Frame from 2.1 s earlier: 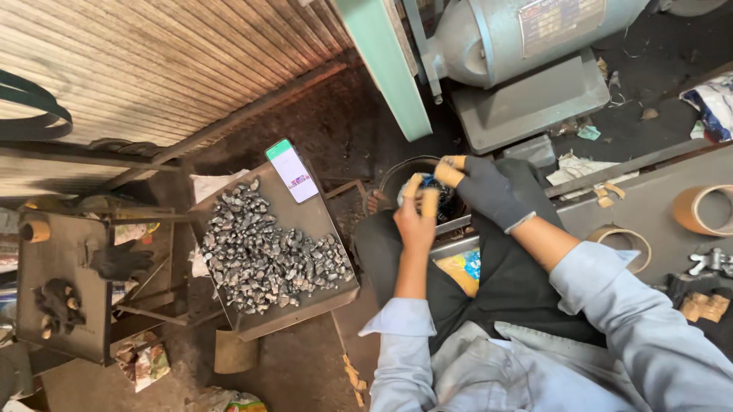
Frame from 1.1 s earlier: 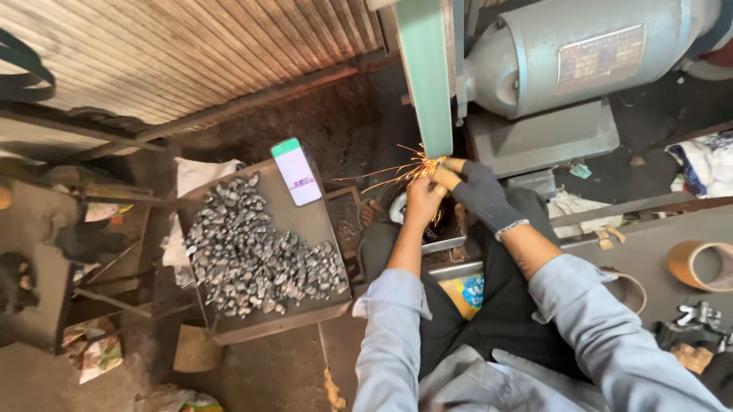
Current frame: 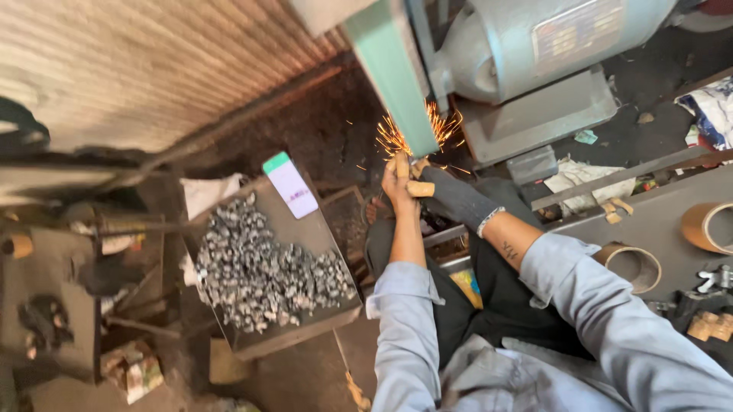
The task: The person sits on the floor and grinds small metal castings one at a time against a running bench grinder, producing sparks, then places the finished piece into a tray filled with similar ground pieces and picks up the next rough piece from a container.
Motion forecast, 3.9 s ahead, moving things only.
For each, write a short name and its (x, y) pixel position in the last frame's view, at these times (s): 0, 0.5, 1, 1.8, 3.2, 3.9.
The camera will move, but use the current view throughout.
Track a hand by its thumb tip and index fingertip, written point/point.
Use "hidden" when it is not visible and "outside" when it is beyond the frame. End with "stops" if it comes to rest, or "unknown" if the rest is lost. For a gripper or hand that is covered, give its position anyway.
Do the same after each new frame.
small metal casting: hidden (273, 240) (354, 214) (432, 161) (435, 189) (436, 164)
left hand: (400, 146)/(401, 140) (290, 238)/(286, 231) (341, 216)/(333, 207) (424, 160)/(433, 153) (452, 201)/(446, 194) (440, 171)/(436, 163)
right hand: (406, 188)/(393, 171) (408, 234)/(406, 209) (413, 250)/(402, 226) (414, 175)/(414, 172) (440, 194)/(436, 188) (427, 173)/(435, 167)

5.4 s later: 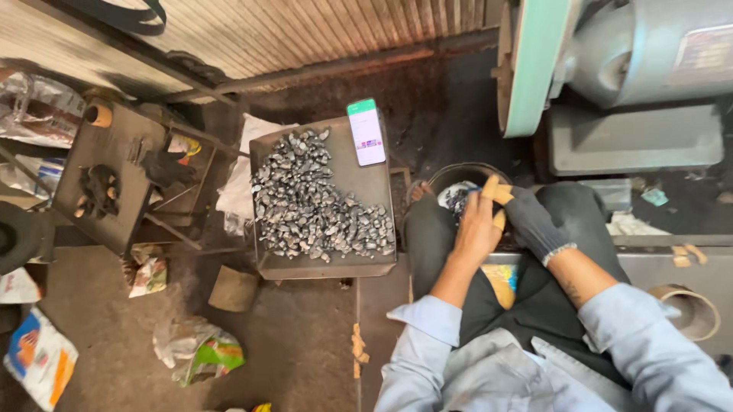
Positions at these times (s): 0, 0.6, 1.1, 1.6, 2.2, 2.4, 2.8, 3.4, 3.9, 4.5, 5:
small metal casting: (486, 192) (515, 147) (506, 168) (509, 159) (513, 176) (508, 151) (518, 150) (502, 145) hidden hidden hidden
small metal casting: hidden hidden hidden hidden hidden hidden hidden hidden hidden (326, 184) (506, 203)
left hand: (497, 209)/(485, 178) (508, 152)/(518, 156) (505, 190)/(493, 202) (504, 169)/(503, 152) (521, 199)/(518, 193) (518, 168)/(522, 167) (516, 170)/(511, 161) (489, 133)/(490, 128) (397, 151)/(378, 133) (340, 192)/(341, 189) (512, 216)/(520, 213)
right hand: (493, 186)/(481, 190) (501, 165)/(497, 156) (506, 203)/(510, 169) (507, 166)/(493, 171) (507, 184)/(500, 185) (511, 157)/(505, 164) (507, 159)/(513, 154) (497, 153)/(492, 154) (473, 210)/(478, 186) (471, 235)/(470, 215) (512, 204)/(501, 204)

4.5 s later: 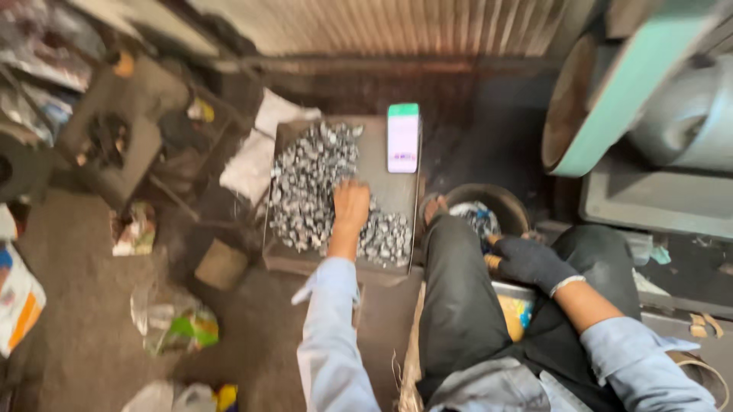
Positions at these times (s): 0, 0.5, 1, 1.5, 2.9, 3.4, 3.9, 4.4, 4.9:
small metal casting: (347, 181) (532, 238) (541, 189) (537, 231) (536, 190) (537, 201) (523, 185) hidden hidden
small metal casting: hidden hidden hidden hidden hidden hidden hidden (372, 197) (483, 207)
left hand: (359, 191)/(361, 188) (535, 252)/(544, 250) (542, 185)/(553, 189) (541, 239)/(537, 232) (545, 206)/(549, 207) (541, 210)/(539, 197) (516, 166)/(519, 162) (390, 203)/(378, 191) (481, 213)/(472, 194)
right hand: (487, 261)/(488, 240) (541, 240)/(528, 238) (527, 191)/(527, 196) (548, 237)/(563, 208) (543, 191)/(534, 202) (547, 195)/(530, 204) (515, 192)/(515, 190) (493, 246)/(498, 225) (520, 225)/(504, 218)

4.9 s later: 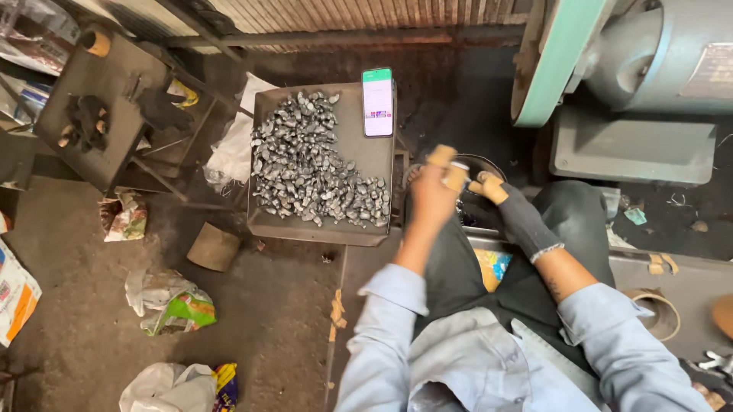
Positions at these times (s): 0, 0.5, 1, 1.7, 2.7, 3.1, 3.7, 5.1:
small metal casting: (458, 167) (529, 196) (515, 148) (508, 151) (517, 143) (534, 149) (506, 135) hidden
left hand: (456, 173)/(447, 155) (528, 199)/(532, 210) (508, 155)/(514, 151) (507, 152)/(505, 137) (536, 158)/(532, 164) (534, 160)/(529, 146) (503, 120)/(501, 112) (520, 143)/(524, 152)
right hand: (493, 182)/(478, 177) (544, 184)/(508, 180) (503, 144)/(502, 151) (515, 155)/(499, 154) (525, 143)/(521, 156) (522, 148)/(527, 153) (503, 137)/(490, 125) (511, 149)/(507, 151)

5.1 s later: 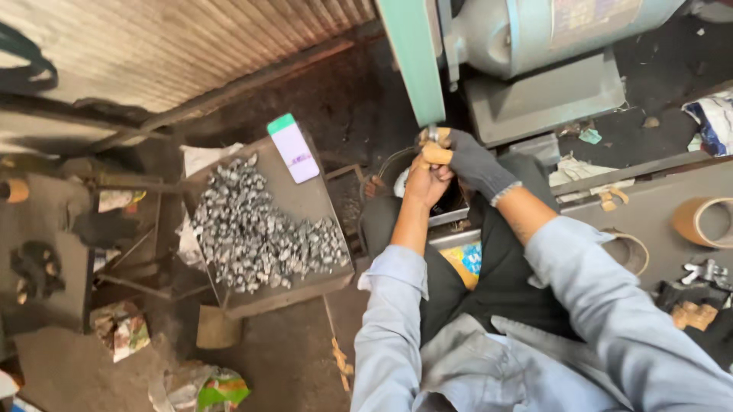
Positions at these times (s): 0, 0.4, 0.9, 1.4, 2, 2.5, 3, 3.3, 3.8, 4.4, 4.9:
small metal casting: (432, 134) (431, 143) (440, 168) (423, 151) (435, 143) (432, 142) (413, 156) hidden hidden hidden hidden
left hand: (432, 139)/(440, 145) (431, 147)/(443, 148) (449, 172)/(435, 154) (432, 160)/(427, 160) (447, 158)/(448, 151) (426, 145)/(425, 134) (412, 157)/(382, 135) (512, 293)/(513, 289) (453, 278)/(413, 242) (486, 316)/(490, 290) (293, 227)/(288, 223)
right hand: (423, 152)/(422, 153) (418, 158)/(418, 157) (443, 156)/(434, 166) (424, 162)/(417, 156) (433, 142)/(435, 149) (435, 146)/(425, 144) (424, 171)/(416, 158) (462, 266)/(435, 253) (475, 285)/(440, 244) (487, 324)/(475, 311) (428, 237)/(427, 217)

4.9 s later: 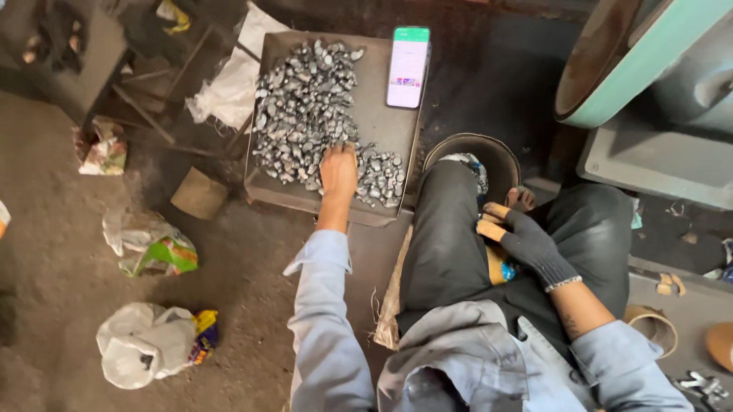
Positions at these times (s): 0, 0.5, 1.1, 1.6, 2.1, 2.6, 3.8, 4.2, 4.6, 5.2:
small metal casting: (340, 145) (522, 206) (542, 146) (549, 177) (519, 133) (544, 141) (531, 138) hidden hidden hidden
small metal casting: hidden hidden hidden hidden hidden hidden hidden (362, 133) (359, 120) (378, 117)
left hand: (354, 145)/(350, 138) (529, 226)/(531, 231) (536, 155)/(543, 156) (544, 192)/(544, 168) (514, 141)/(514, 141) (543, 160)/(541, 162) (489, 139)/(484, 123) (366, 144)/(368, 135) (370, 127)/(364, 114) (384, 123)/(383, 99)
right hand: (485, 227)/(489, 208) (540, 207)/(521, 208) (530, 154)/(529, 152) (556, 176)/(543, 175) (522, 172)/(527, 138) (553, 142)/(542, 151) (523, 158)/(520, 145) (482, 198)/(488, 182) (489, 223)/(495, 200) (479, 219)/(479, 202)

